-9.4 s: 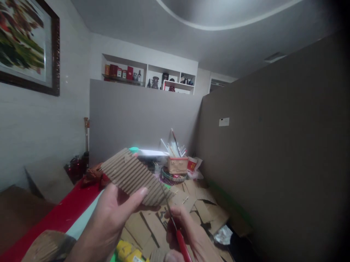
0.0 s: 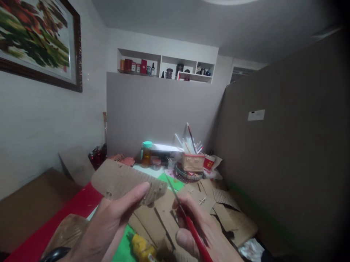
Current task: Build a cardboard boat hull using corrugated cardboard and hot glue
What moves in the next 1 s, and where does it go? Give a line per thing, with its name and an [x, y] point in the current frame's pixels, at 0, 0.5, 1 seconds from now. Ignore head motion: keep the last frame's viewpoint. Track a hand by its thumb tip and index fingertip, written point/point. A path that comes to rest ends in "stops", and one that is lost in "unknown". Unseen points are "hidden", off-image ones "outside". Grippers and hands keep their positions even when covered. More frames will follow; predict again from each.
corrugated cardboard strip: [129, 183] [133, 186] [136, 186]
red-handled scissors: [186, 217] [184, 229] [185, 227]
left hand: [151, 184]/[161, 180] [156, 173]/[163, 173] [154, 176]/[160, 174]
right hand: [173, 232]/[178, 218] [166, 244]/[178, 231] [169, 233]/[183, 240]

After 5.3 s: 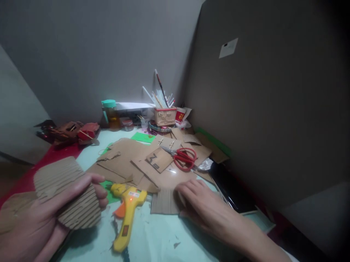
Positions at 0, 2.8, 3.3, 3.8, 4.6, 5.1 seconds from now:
corrugated cardboard strip: [67, 193] hidden [88, 207] [88, 182] [41, 226] [46, 231]
small corrugated cardboard offcut: [166, 202] [213, 215] [175, 158] [167, 160] [152, 166] [152, 166]
right hand: [185, 208]/[180, 201] [246, 236]/[216, 222] [186, 165]/[180, 153] [98, 181]/[92, 189] [60, 215]/[40, 219] [72, 217]/[52, 233]

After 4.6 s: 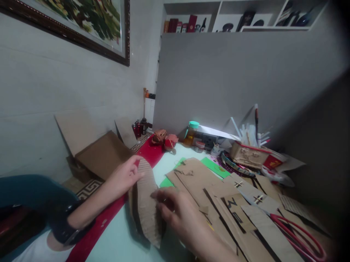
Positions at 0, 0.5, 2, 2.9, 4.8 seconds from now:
corrugated cardboard strip: [148, 202] [146, 207] [249, 172] [246, 219] [278, 236]
cardboard boat hull: [137, 207] [137, 207] [276, 175] [272, 227] [315, 244]
left hand: [146, 170]/[145, 163] [144, 169]/[142, 167] [229, 142]/[219, 138] [253, 208]/[245, 193] unknown
right hand: [161, 205]/[151, 198] [162, 211]/[149, 213] [306, 180]/[283, 162] [291, 189]/[266, 182] [282, 178]/[278, 180]

